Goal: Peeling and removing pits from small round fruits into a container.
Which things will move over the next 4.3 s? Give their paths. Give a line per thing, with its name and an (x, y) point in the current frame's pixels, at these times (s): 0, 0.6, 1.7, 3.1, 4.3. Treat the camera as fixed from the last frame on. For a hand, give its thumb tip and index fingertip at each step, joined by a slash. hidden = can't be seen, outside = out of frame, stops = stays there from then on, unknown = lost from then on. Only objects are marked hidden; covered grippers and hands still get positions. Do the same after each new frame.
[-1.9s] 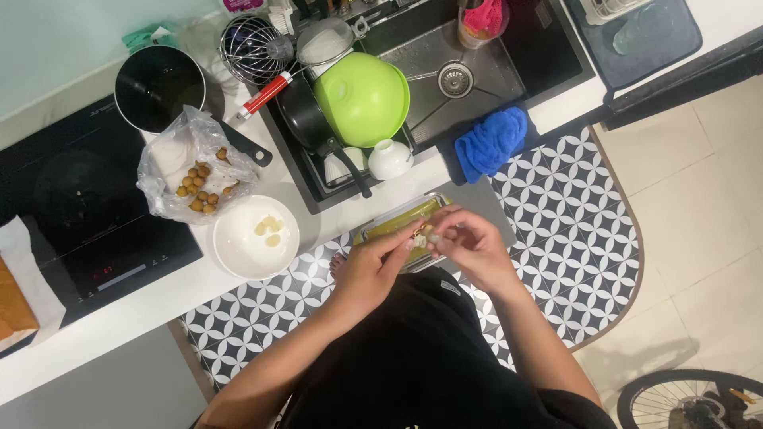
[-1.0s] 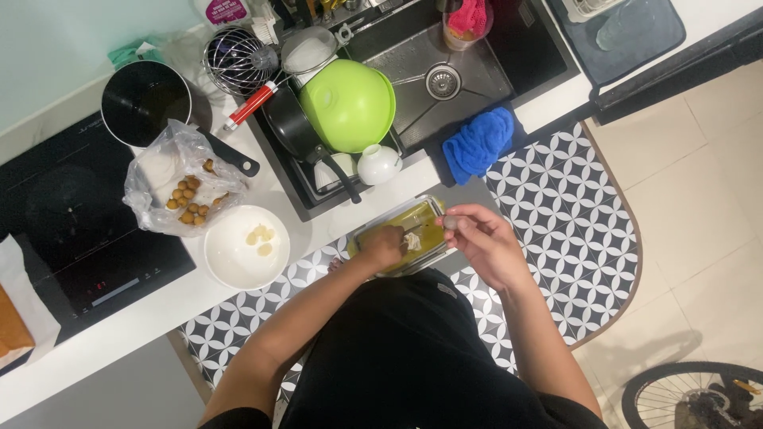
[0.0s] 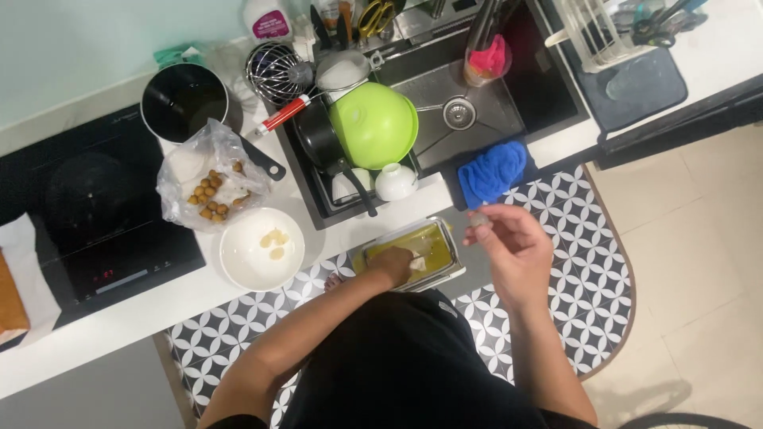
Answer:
peeled longan fruit: (478, 220) (465, 234) (454, 229) (460, 218) (459, 215)
small thin metal knife: (421, 253) (446, 247) hidden (442, 231) (442, 228)
left hand: (410, 269)/(406, 264) (442, 262)/(457, 223) (433, 249)/(446, 214) (439, 247)/(447, 212) (439, 244)/(445, 207)
right hand: (481, 229)/(483, 210) (467, 248)/(472, 225) (451, 238)/(457, 217) (462, 229)/(468, 210) (461, 223)/(469, 207)

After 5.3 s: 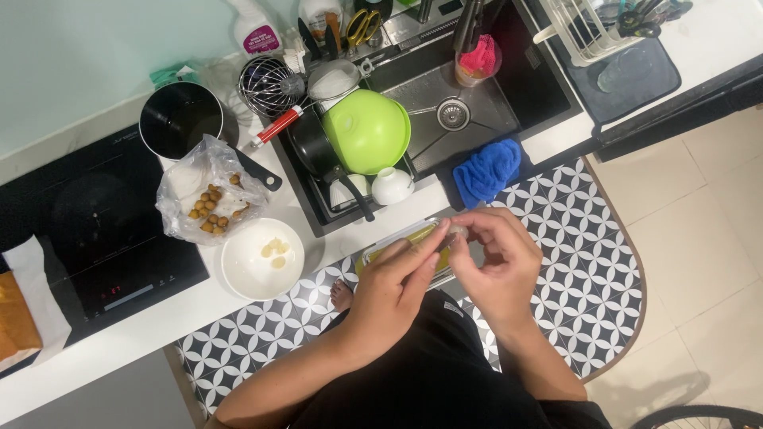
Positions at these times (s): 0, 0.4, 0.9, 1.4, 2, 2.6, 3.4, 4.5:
peeled longan fruit: (457, 231) (457, 232) (457, 225) (458, 227) (458, 228) (461, 222) (450, 225) (354, 238)
small thin metal knife: (442, 243) (442, 243) (441, 236) (441, 238) (442, 238) (437, 242) hidden (372, 282)
left hand: (437, 259)/(446, 219) (432, 258)/(446, 220) (435, 250)/(444, 219) (436, 255)/(444, 215) (436, 249)/(444, 218) (434, 256)/(438, 218) (433, 258)/(441, 216) (370, 289)/(372, 279)
right hand: (454, 237)/(458, 218) (453, 235)/(458, 218) (457, 234)/(462, 213) (455, 237)/(455, 211) (453, 229)/(457, 213) (466, 234)/(469, 212) (451, 239)/(462, 229) (364, 244)/(353, 230)

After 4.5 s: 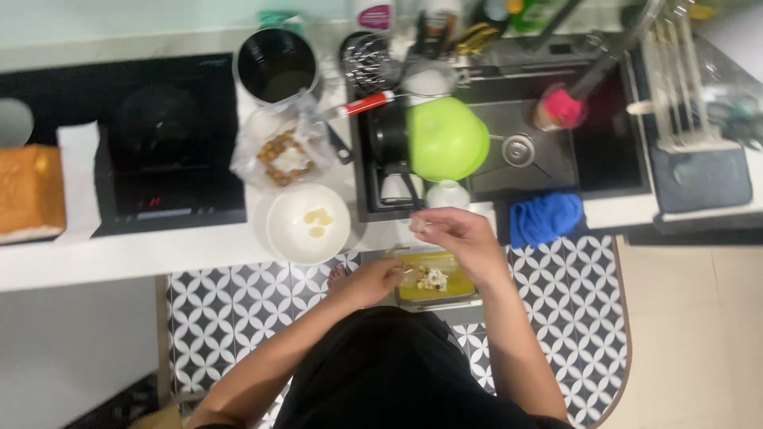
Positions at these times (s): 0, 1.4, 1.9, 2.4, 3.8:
round longan fruit: hidden hidden (423, 223) (527, 264) (544, 262)
small thin metal knife: (405, 271) (285, 251) (393, 242) (512, 274) (533, 265)
left hand: (403, 276)/(405, 267) (278, 263)/(289, 256) (384, 256)/(396, 222) (500, 292)/(526, 253) (525, 275)/(542, 252)
right hand: (427, 232)/(419, 215) (293, 150)/(277, 127) (436, 229)/(427, 212) (521, 278)/(535, 251) (539, 272)/(553, 254)

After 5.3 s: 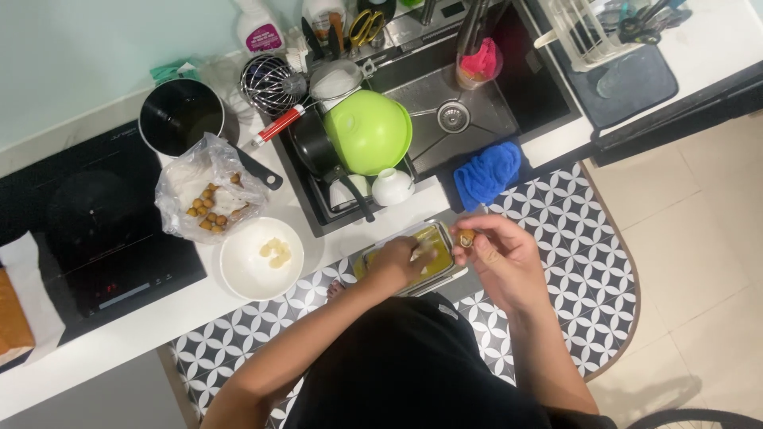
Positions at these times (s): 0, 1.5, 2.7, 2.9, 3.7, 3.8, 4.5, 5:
small thin metal knife: (423, 243) (441, 269) hidden hidden hidden hidden hidden hidden
left hand: (427, 254)/(420, 257) (432, 272)/(454, 237) (429, 266)/(448, 229) (435, 270)/(455, 233) (434, 258)/(451, 230) (438, 255)/(456, 226) (438, 250)/(453, 227) (418, 260)/(426, 245)
right hand: (481, 239)/(467, 226) (471, 241)/(450, 241) (465, 247)/(456, 234) (469, 245)/(454, 237) (467, 245)/(453, 224) (468, 244)/(463, 223) (465, 245)/(463, 218) (471, 239)/(468, 223)

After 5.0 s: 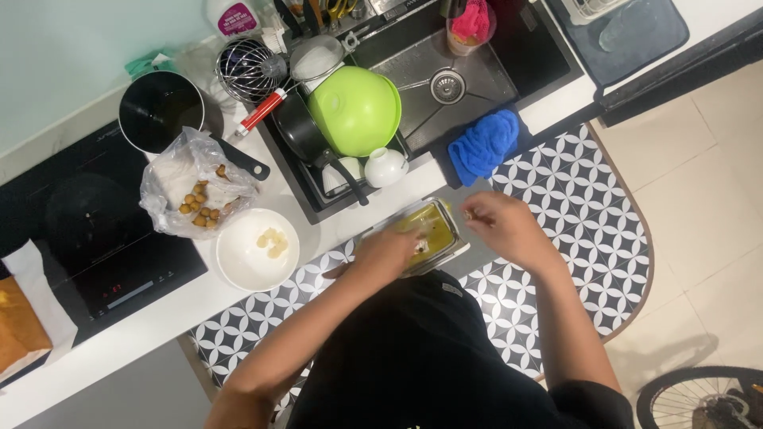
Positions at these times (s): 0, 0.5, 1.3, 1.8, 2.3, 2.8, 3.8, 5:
round longan fruit: (469, 216) (462, 217) (463, 217) (449, 227) (451, 229) (446, 240) (460, 221) (448, 231)
left hand: (416, 246)/(423, 230) (417, 243)/(406, 243) (428, 247)/(435, 199) (425, 251)/(439, 216) (428, 250)/(445, 218) (417, 255)/(435, 218) (439, 254)/(444, 210) (410, 217)/(421, 192)
right hand: (468, 223)/(464, 207) (472, 224)/(465, 207) (475, 226)/(469, 206) (458, 235)/(453, 214) (457, 239)/(456, 224) (449, 254)/(442, 235) (470, 233)/(471, 212) (455, 236)/(453, 223)

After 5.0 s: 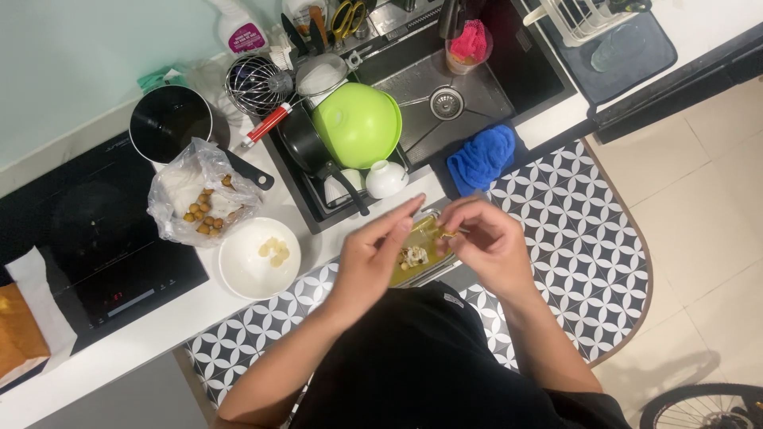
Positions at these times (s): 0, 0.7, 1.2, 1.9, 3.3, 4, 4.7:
round longan fruit: (446, 237) (449, 228) (452, 233) (449, 230) (456, 223) (446, 228) (442, 223)
left hand: (408, 222)/(420, 199) (429, 249)/(438, 216) (426, 248)/(441, 219) (430, 249)/(439, 215) (428, 254)/(434, 211) (420, 264)/(430, 223) (424, 254)/(433, 215)
right hand: (452, 242)/(450, 229) (448, 240)/(457, 217) (449, 246)/(454, 223) (445, 239)/(451, 217) (463, 238)/(467, 212) (439, 244)/(451, 228) (436, 233)/(451, 223)

